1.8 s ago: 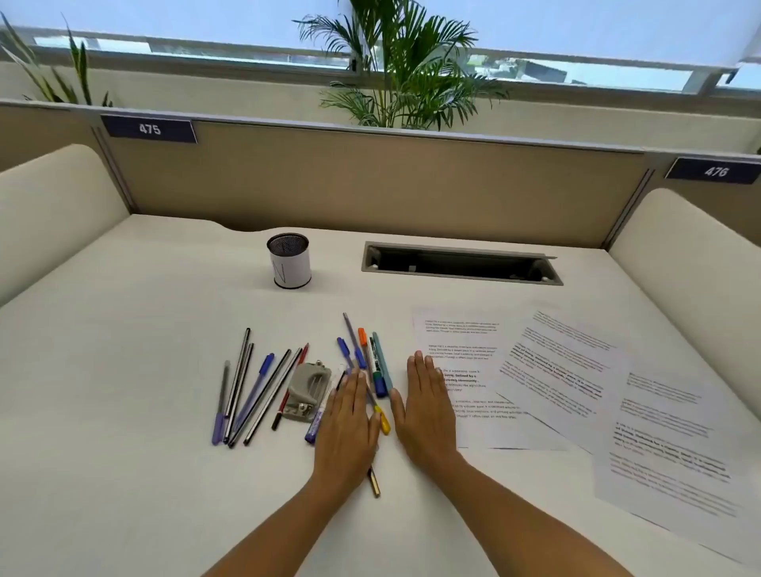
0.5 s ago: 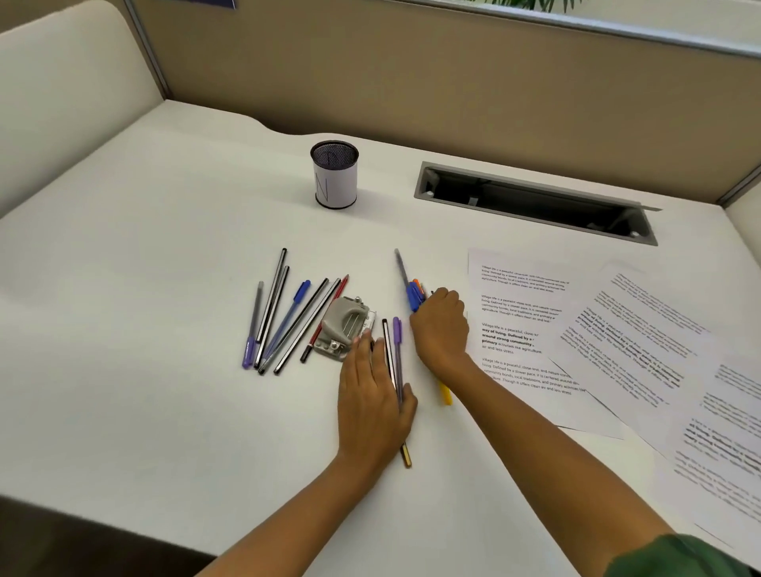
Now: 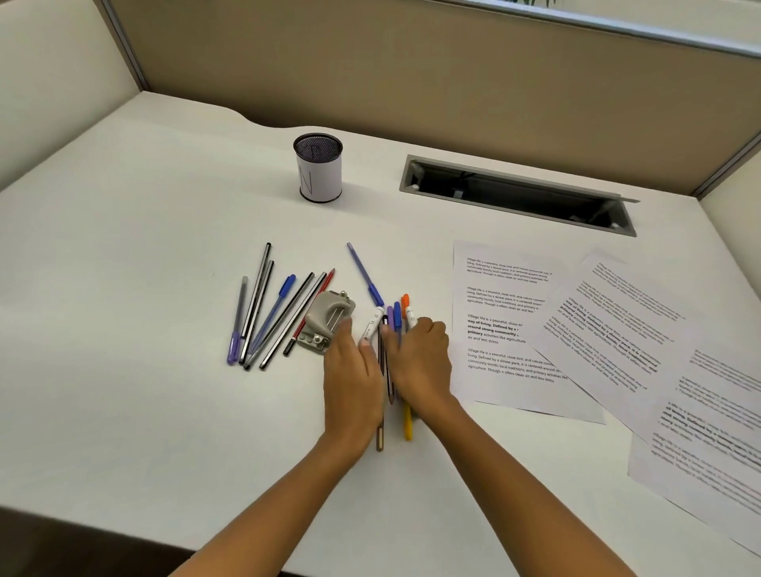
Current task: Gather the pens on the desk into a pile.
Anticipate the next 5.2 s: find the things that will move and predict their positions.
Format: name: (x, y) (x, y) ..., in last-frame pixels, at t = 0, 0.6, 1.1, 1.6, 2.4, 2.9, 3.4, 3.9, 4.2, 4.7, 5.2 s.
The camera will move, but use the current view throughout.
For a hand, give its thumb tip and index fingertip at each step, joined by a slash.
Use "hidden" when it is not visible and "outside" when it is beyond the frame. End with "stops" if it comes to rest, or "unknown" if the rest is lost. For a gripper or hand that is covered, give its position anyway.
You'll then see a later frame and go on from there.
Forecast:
bunch of pens and pencils: (392, 345) (398, 353) (416, 349) (378, 279) (384, 307) (386, 318) (385, 319) (385, 319) (364, 306) (227, 276) (207, 287)
left hand: (364, 339)/(352, 316) (352, 371)/(354, 344) (360, 389)/(357, 350) (300, 351)/(299, 320) (299, 305)/(249, 270) (273, 295)/(267, 284) (266, 294)/(268, 283) (258, 282)/(263, 271) (267, 279)/(263, 272) (234, 250)/(253, 254) (199, 240)/(232, 259)
right hand: (387, 323)/(414, 325) (393, 349)/(411, 335) (396, 334)/(411, 328) (354, 276)/(378, 267) (373, 294)/(396, 290) (373, 304)/(395, 304) (376, 304)/(397, 305) (377, 299)/(398, 306) (353, 273)/(353, 286) (222, 242)/(240, 254) (194, 252)/(205, 282)

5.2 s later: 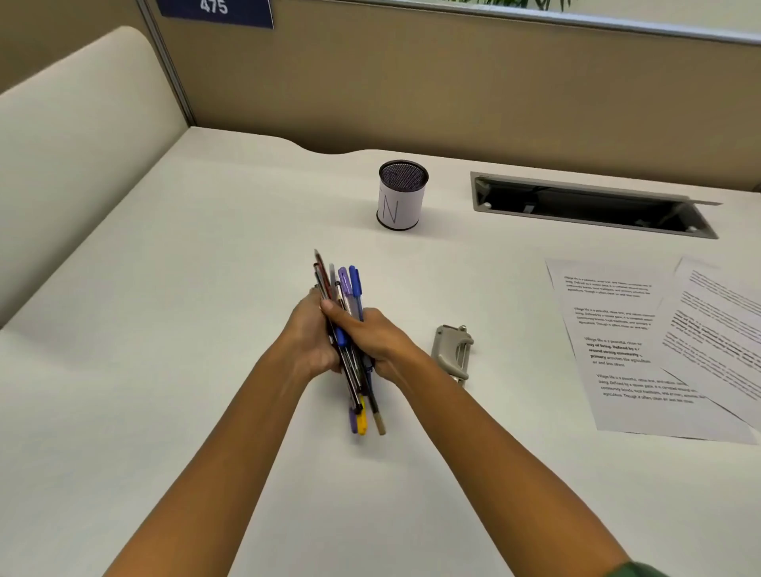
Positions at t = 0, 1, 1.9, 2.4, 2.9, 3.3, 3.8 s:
bunch of pens and pencils: (347, 339) (341, 281) (273, 309) (235, 327) (248, 309) (250, 311) (243, 322)
left hand: (323, 288)/(366, 306) (354, 332)/(332, 288) (220, 291)/(243, 284) unknown
right hand: (320, 301)/(324, 329) (306, 276)/(325, 271) (237, 302)/(250, 304) (202, 307)/(205, 316) (214, 316)/(226, 320) (246, 335)/(276, 298) (279, 231)/(285, 221)

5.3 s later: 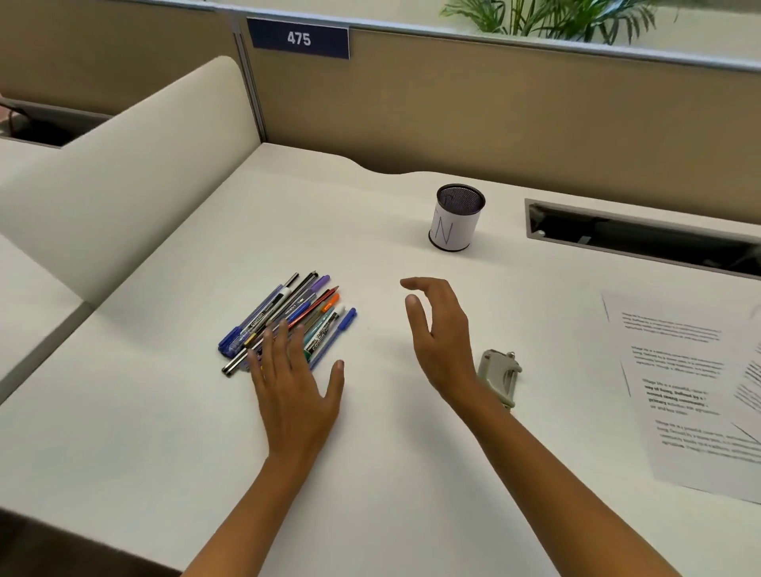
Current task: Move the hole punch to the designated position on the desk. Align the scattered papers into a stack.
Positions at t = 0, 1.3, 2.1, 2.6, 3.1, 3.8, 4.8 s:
bunch of pens and pencils: (289, 321) (344, 321) stops
grey hole punch: (499, 377) (560, 333) (585, 250) (595, 252) stops
printed paper sheet: (747, 381) (747, 381) (747, 381) (747, 381) (747, 381) (759, 401) (635, 403)
left hand: (339, 362)/(301, 329) (505, 392)/(488, 349) (553, 376)/(529, 335) (553, 377)/(528, 336) (577, 381)/(552, 342) (666, 440)/(641, 394) (632, 469)/(622, 422)
right hand: (419, 299)/(409, 286) (535, 347)/(590, 314) (564, 246)/(618, 253) (587, 243)/(648, 241) (754, 372)/outside outside outside

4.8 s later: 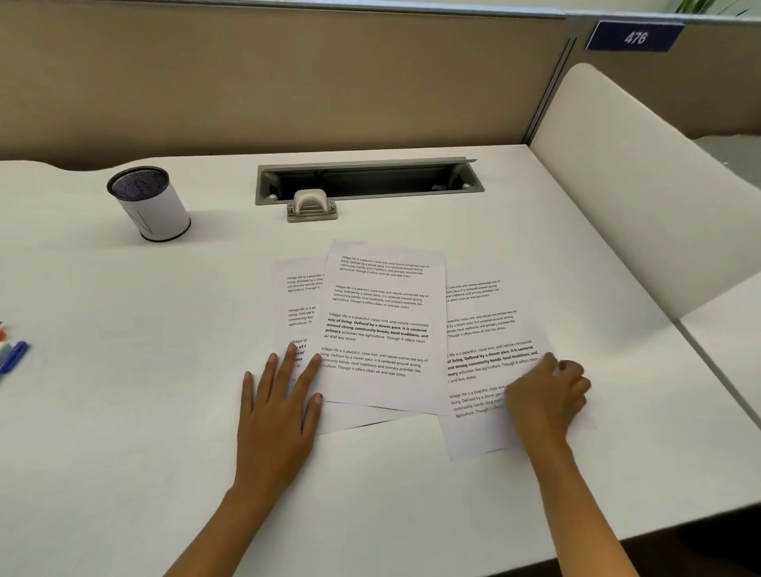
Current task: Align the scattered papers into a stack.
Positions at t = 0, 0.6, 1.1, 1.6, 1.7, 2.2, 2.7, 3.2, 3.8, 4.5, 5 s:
printed paper sheet: (303, 339) (303, 339) (303, 339) (303, 339) (303, 339) (303, 339) hidden hidden (378, 314) (306, 175) (311, 48)
printed paper sheet: (380, 327) (380, 321) (455, 347) (477, 356) (479, 353) (477, 343) (355, 336) (347, 348) (342, 346) (309, 282) (280, 210)
left hand: (312, 396)/(312, 356) (322, 402)/(317, 361) (317, 399)/(299, 356) (318, 400)/(300, 358) (317, 401)/(299, 359) (311, 402)/(293, 364) (254, 387)/(257, 357) (294, 394)/(281, 358) (293, 394)/(281, 357) (223, 305)/(226, 293) (147, 214)/(153, 206)
right hand: (530, 387)/(547, 368) (433, 343)/(456, 351) (527, 352)/(535, 354) (540, 384)/(582, 377) (535, 386)/(580, 380) (563, 346)/(565, 342) (430, 346)/(441, 333) (398, 354)/(426, 348) (372, 360)/(416, 346) (378, 288)/(377, 274) (349, 256)/(354, 234)

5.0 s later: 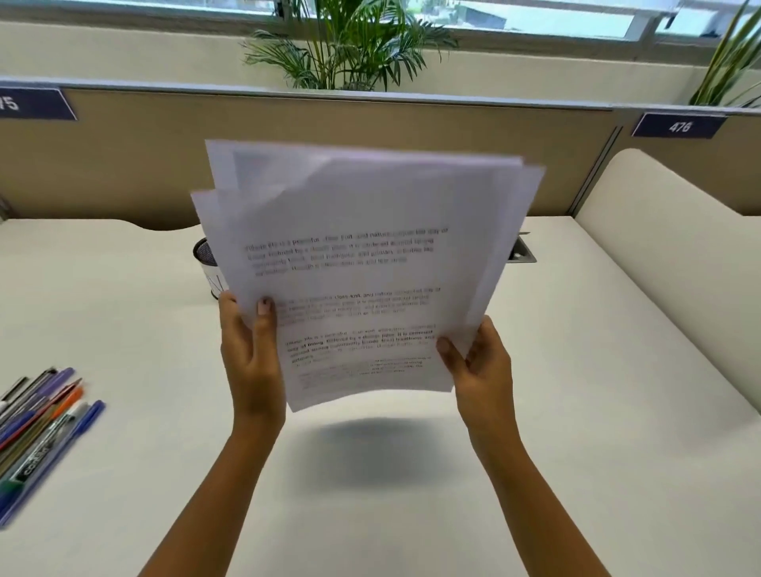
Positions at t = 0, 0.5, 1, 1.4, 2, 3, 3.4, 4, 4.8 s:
printed paper sheet: (363, 285) (375, 347) (381, 340) (378, 344) (325, 310) (373, 341) (370, 361) (357, 364) (353, 307)
left hand: (266, 300)/(272, 292) (276, 340)/(292, 345) (287, 366)/(306, 364) (290, 377)/(300, 376) (271, 368)/(278, 361) (239, 353)/(250, 344) (235, 377)/(259, 385) (240, 376)/(249, 368) (266, 392)/(267, 371)
right hand: (438, 340)/(448, 320) (454, 347)/(449, 339) (458, 366)/(445, 355) (450, 378)/(440, 364) (424, 380)/(440, 362) (485, 346)/(479, 337) (471, 369)/(466, 355) (468, 368)/(464, 359) (444, 355)/(432, 323)

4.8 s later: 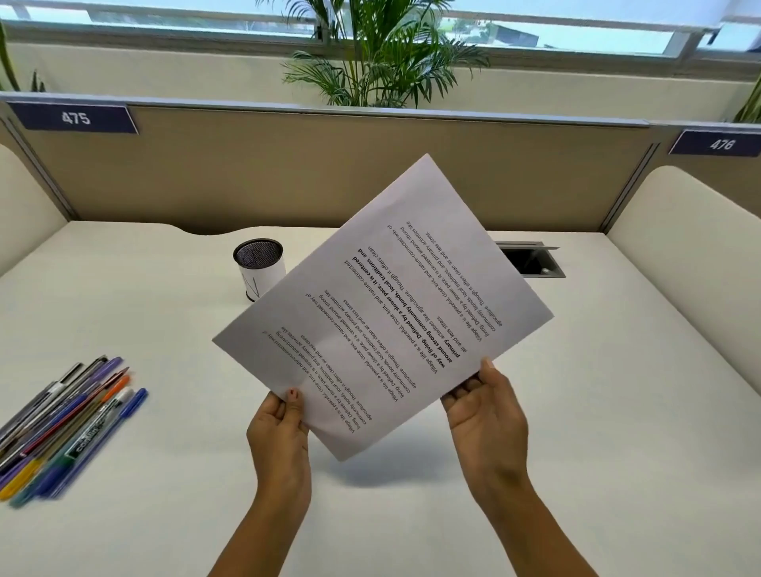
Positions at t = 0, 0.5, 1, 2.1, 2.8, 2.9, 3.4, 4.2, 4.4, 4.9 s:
printed paper sheet: (383, 312) (411, 310) (405, 339) (350, 289) (398, 358) (396, 384) (405, 398) (408, 349) (423, 346) (486, 389)
left hand: (297, 389)/(298, 369) (301, 345)/(298, 322) (324, 357)/(336, 349) (313, 377)/(313, 358) (258, 406)/(260, 392) (266, 401)/(267, 388) (287, 419)/(295, 411) (334, 421)/(338, 418) (359, 429)/(361, 421) (329, 441)/(343, 434)
right hand: (470, 362)/(459, 331) (480, 339)/(466, 329) (470, 358)/(465, 343) (443, 409)/(442, 379) (515, 385)/(513, 378) (512, 387)/(511, 375) (504, 419)/(509, 398) (454, 413)/(453, 394) (457, 405)/(460, 389) (541, 415)/(534, 402)

